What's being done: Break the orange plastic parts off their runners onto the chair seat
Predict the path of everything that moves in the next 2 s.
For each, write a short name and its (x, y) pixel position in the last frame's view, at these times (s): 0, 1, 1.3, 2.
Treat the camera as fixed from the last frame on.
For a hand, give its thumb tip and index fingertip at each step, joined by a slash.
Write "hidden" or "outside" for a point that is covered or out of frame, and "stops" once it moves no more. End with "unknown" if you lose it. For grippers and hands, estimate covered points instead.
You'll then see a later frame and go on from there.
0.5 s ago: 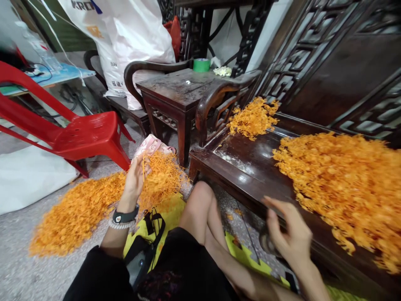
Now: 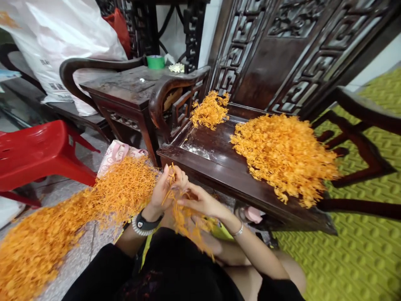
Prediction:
thin orange plastic runner: (171, 186) (172, 203) (158, 190) hidden
bunch of orange plastic parts: (190, 223) (268, 202) (259, 205) (220, 227)
left hand: (166, 161)/(173, 182) (176, 174)/(173, 192) (143, 162)/(150, 178) (206, 201)/(212, 190)
right hand: (182, 199)/(174, 192) (301, 182)/(286, 190) (286, 183)/(275, 193) (213, 201)/(215, 208)

